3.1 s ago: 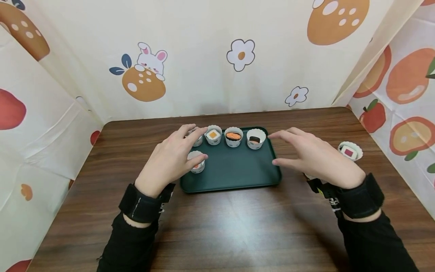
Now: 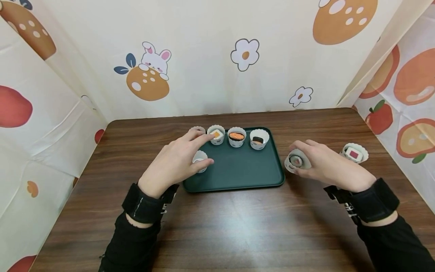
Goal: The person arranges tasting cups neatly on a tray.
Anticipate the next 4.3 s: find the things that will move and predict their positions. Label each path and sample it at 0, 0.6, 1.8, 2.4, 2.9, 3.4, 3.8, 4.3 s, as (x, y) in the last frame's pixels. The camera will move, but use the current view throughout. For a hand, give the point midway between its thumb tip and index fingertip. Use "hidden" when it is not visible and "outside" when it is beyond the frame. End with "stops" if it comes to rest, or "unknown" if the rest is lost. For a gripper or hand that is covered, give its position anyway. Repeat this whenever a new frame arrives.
paper cup with round pink-centered sushi: (296, 162) (277, 152) (257, 147) (255, 149) (253, 149) (252, 149) (250, 149) (247, 151)
left hand: (213, 150) (212, 149) (215, 153) (220, 154) (223, 155) (226, 156) (228, 156) (230, 158)
right hand: (294, 162) (273, 154) (252, 149) (250, 151) (249, 151) (247, 151) (245, 151) (243, 153)

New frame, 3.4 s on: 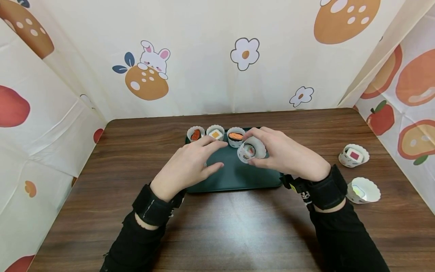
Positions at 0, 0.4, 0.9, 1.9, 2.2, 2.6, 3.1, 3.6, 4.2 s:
paper cup with round pink-centered sushi: (251, 150) (249, 151) (246, 152) (240, 154) (237, 154) (236, 151) (236, 150) (233, 150) (230, 151)
right hand: (246, 152) (245, 152) (242, 154) (236, 157) (236, 157) (236, 153) stops

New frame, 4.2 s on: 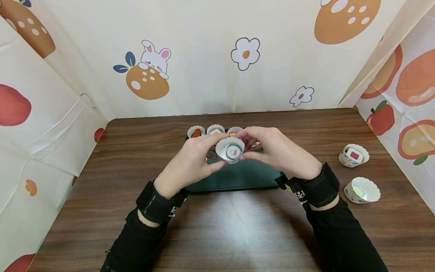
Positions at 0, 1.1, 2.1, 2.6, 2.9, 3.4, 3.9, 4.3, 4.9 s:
paper cup with round pink-centered sushi: (230, 150) (226, 151) (225, 155) (227, 157) (228, 157) (226, 156) (227, 156) (230, 159) (230, 160)
left hand: (229, 151) (230, 152) (232, 154) (235, 156) (236, 158) (233, 156) (233, 156) (235, 159) (235, 160)
right hand: (238, 151) (240, 153) (236, 158) (238, 160) (239, 161) (244, 155) (253, 146) stops

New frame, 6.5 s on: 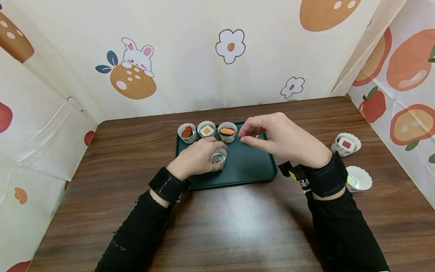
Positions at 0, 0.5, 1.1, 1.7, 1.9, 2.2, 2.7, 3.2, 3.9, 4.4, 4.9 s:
left hand: (224, 158) (223, 156) (208, 142) (195, 137) (194, 137) (195, 137) (195, 138) (196, 139) (195, 141) stops
right hand: (242, 141) (241, 141) (240, 141) (242, 141) (243, 141) (243, 140) (248, 143) (275, 149) (320, 172) (335, 180) (340, 182)

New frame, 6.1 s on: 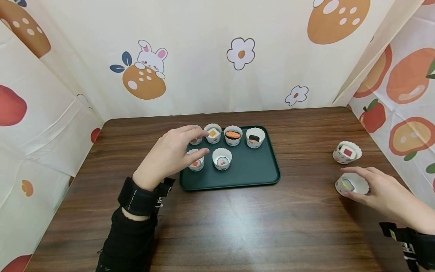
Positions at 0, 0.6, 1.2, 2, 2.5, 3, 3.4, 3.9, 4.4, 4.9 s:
paper cup with square green-centered sushi: (352, 185) (348, 183) (335, 171) (309, 152) (292, 144) (276, 140) (262, 142) (259, 144) (255, 148) (250, 149)
left hand: (208, 144) (207, 145) (207, 146) (208, 146) (207, 145) (207, 145) (207, 145) (210, 147) (214, 149) (226, 150)
right hand: (346, 184) (343, 182) (329, 171) (305, 151) (287, 145) (271, 143) (257, 144) (253, 146) (248, 150) (244, 151)

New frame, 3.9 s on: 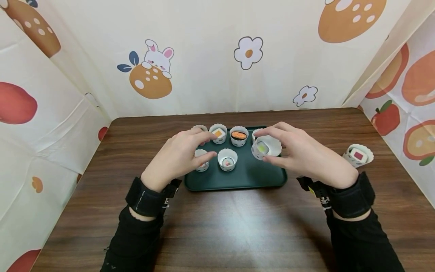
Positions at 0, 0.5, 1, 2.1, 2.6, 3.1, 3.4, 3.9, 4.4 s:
paper cup with square green-centered sushi: (266, 148) (262, 151) (256, 153) (247, 155) (245, 154) (242, 153) (239, 154) (235, 154) (233, 156)
left hand: (216, 148) (220, 151) (231, 152) (240, 161) (238, 156) (238, 154) (239, 154) stops
right hand: (260, 148) (254, 151) (250, 153) (242, 157) (244, 155) (246, 154) (246, 152) (250, 157) (248, 162)

